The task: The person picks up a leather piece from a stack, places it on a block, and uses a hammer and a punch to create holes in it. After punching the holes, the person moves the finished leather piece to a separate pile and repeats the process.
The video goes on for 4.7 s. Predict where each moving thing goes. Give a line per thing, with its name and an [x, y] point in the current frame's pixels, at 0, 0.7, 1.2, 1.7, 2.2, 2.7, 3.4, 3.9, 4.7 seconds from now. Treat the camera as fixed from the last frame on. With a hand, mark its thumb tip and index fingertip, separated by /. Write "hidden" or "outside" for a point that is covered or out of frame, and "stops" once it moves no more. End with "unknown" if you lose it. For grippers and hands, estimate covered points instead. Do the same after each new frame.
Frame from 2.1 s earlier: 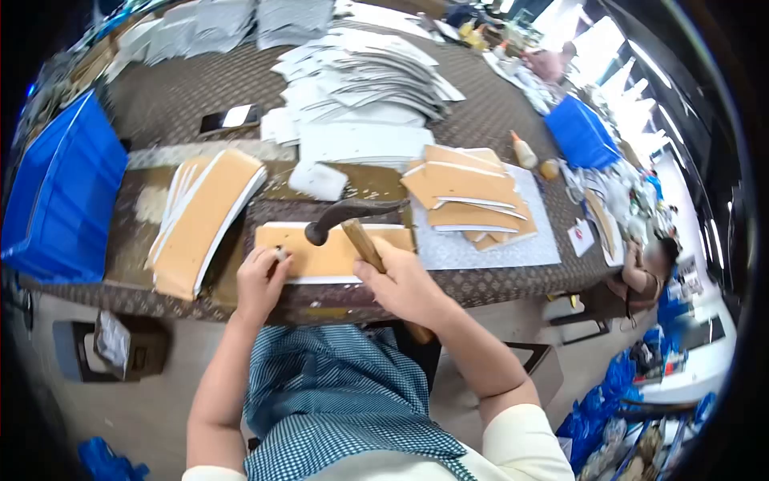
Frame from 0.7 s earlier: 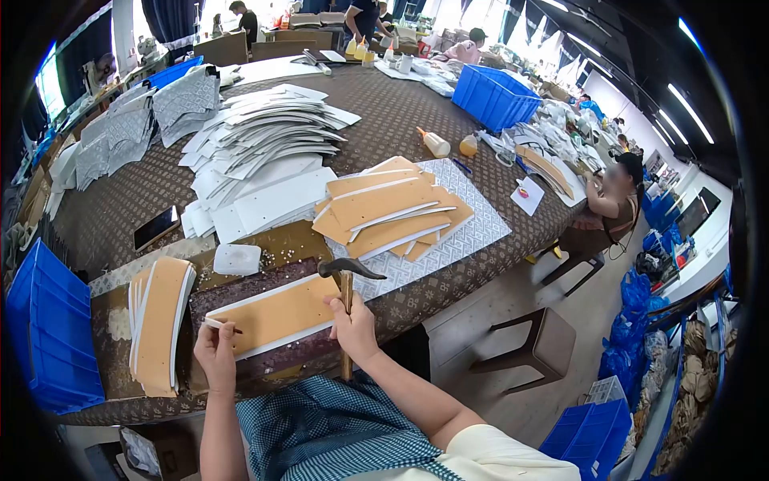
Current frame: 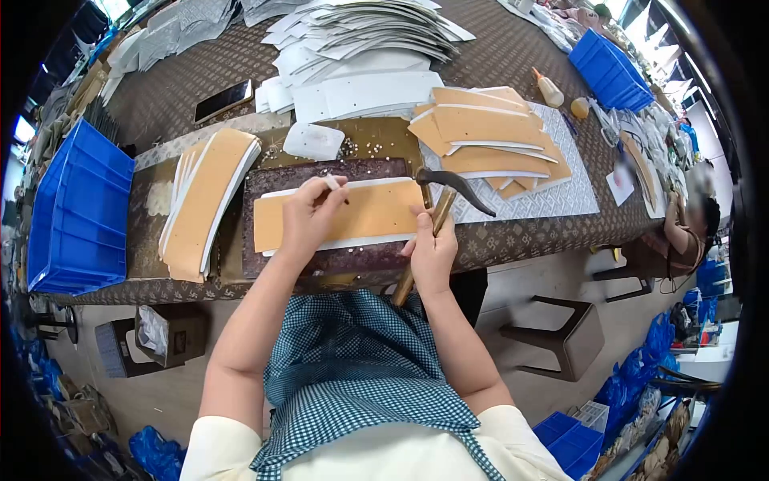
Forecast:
wooden-handled hammer: [435, 221] [435, 226] [435, 224] [572, 115] [589, 80] [457, 227] [435, 237] [436, 235] [601, 184]
small white-wrapped hole punch: [335, 189] [387, 171] [387, 173] [394, 172] [395, 173] [394, 174] [388, 191] [390, 205] [401, 206]
left hand: [342, 191]/[342, 183] [393, 177]/[393, 171] [392, 179]/[392, 172] [397, 181]/[396, 175] [396, 181]/[395, 176] [396, 181]/[397, 173] [392, 200]/[387, 195] [394, 216]/[396, 208] [403, 218]/[400, 212]
right hand: [424, 213]/[419, 213] [426, 214]/[424, 212] [424, 213]/[421, 211] [538, 104]/[522, 95] [576, 37]/[538, 40] [447, 213]/[441, 217] [425, 227]/[421, 227] [427, 225]/[422, 227] [563, 182]/[537, 160]

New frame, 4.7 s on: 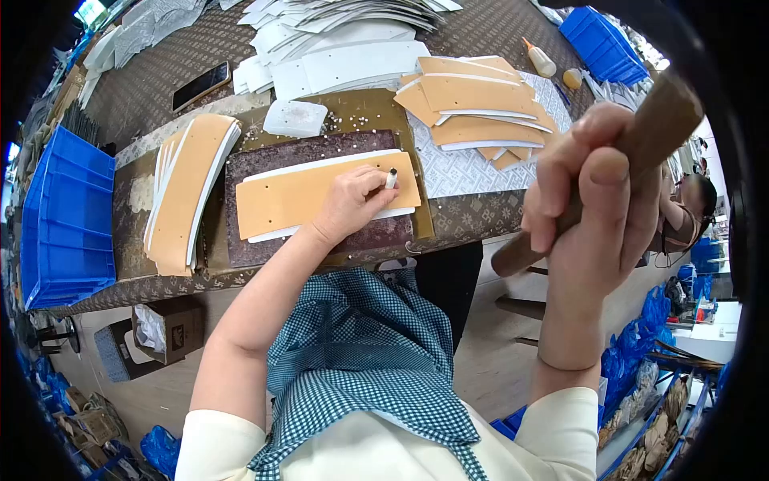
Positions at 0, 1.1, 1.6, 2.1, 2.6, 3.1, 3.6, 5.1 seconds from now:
wooden-handled hammer: [619, 156] [438, 204] [424, 210] stops
small white-wrapped hole punch: [390, 180] [389, 183] [342, 172] [224, 209] [216, 216] [155, 222] [347, 53] [162, 155]
tan leather piece with white backing: [327, 196] [324, 193] [322, 190] [318, 191] [311, 192] [271, 153] [474, 54] [486, 68]
tan leather piece with white backing: [190, 191] [190, 191] [190, 191] [190, 191] [190, 191] [190, 191] [190, 191] [183, 104]
left hand: [392, 193]/[389, 186] [392, 193]/[395, 183] [356, 173]/[355, 175] [233, 205]/[227, 196] [232, 215]/[221, 210] [171, 211]/[172, 204] [367, 51]/[364, 40] [163, 151]/[158, 150]
right hand: [579, 151]/[544, 126] [430, 187]/[422, 192] [416, 198]/[409, 201] [414, 201]/[412, 194] [409, 203]/[407, 195] [414, 202]/[410, 190] [409, 204]/[410, 195] [408, 203]/[407, 191]

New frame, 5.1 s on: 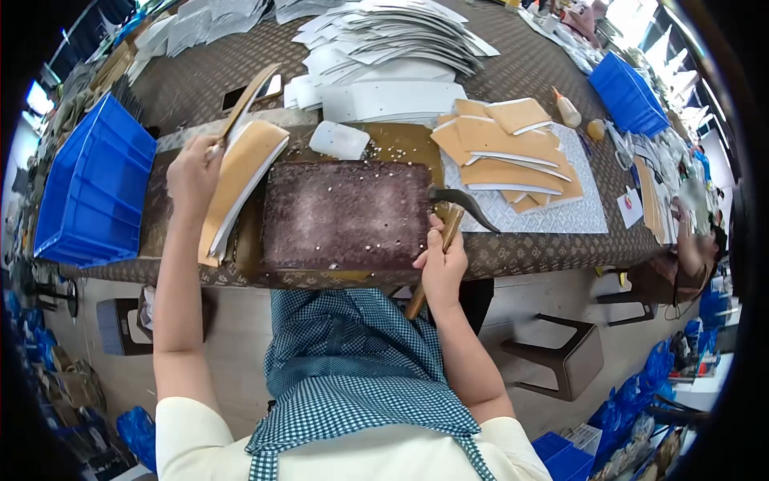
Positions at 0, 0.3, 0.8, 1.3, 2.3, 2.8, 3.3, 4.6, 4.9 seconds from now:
wooden-handled hammer: [445, 243] [451, 244] [465, 251] [374, 229] [374, 225] [344, 131] [316, 80] hidden [382, 224]
small white-wrapped hole punch: [216, 147] [338, 227] [351, 247] [282, 190] [296, 175] [302, 176] [306, 174] [289, 203] [291, 210]
tan leather piece with white backing: [244, 106] [350, 197] [357, 213] [359, 211] [346, 212] stops
left hand: [219, 143]/[214, 141] [342, 215]/[343, 210] [355, 238]/[359, 231] [291, 194]/[296, 186] [302, 180]/[304, 172] [308, 183]/[308, 179] [309, 184]/[308, 180] [296, 210]/[297, 201] [299, 216]/[298, 211]
right hand: [433, 231]/[433, 221] [443, 235]/[440, 229] [451, 249]/[450, 243] [357, 222]/[356, 223] [360, 222]/[358, 220] [321, 148]/[326, 146] [292, 95]/[315, 111] unknown

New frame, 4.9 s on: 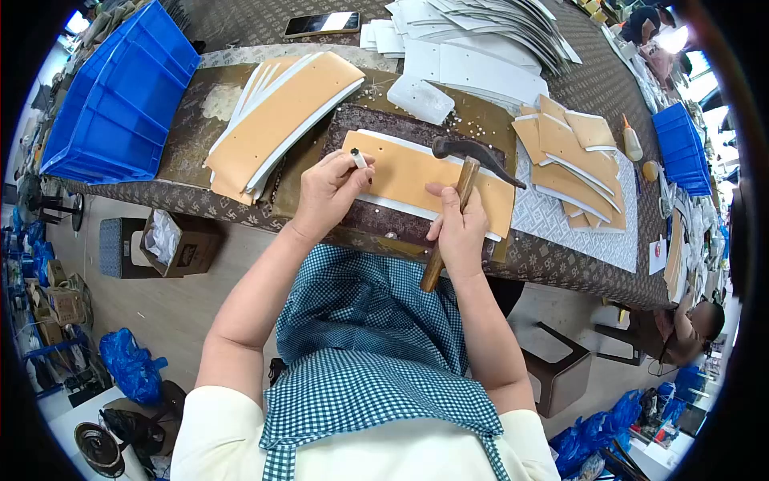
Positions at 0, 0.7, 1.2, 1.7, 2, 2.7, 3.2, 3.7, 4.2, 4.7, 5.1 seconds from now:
wooden-handled hammer: [458, 204] [478, 149] [467, 142] [495, 207] [526, 234] [495, 226] [496, 224] [648, 170] [650, 143] [522, 211] [493, 227]
small white-wrapped hole punch: [361, 162] [368, 166] [371, 164] [367, 164] [304, 175] [427, 142] [442, 146] [451, 148] [453, 148] [452, 150] [436, 138]
tan leather piece with white backing: [422, 182] [414, 178] [418, 180] [418, 180] [388, 186] [393, 182] [397, 182] [391, 182] [384, 181] [384, 182] [391, 182]
left hand: [368, 172]/[369, 165] [372, 177]/[372, 170] [374, 178]/[373, 171] [372, 176]/[372, 168] [314, 180]/[316, 176] [431, 149]/[431, 142] [449, 156]/[448, 149] [453, 159]/[453, 153] [454, 159]/[453, 152] [453, 158]/[455, 150] [442, 155]/[436, 151]
right hand: [451, 185]/[446, 190] [458, 152]/[452, 146] [447, 159]/[462, 161] [481, 199]/[479, 207] [527, 218]/[516, 217] [495, 207]/[485, 212] [494, 208]/[485, 211] [633, 153]/[611, 146] [626, 118]/[605, 124] [514, 193]/[505, 206] [491, 210]/[481, 213]

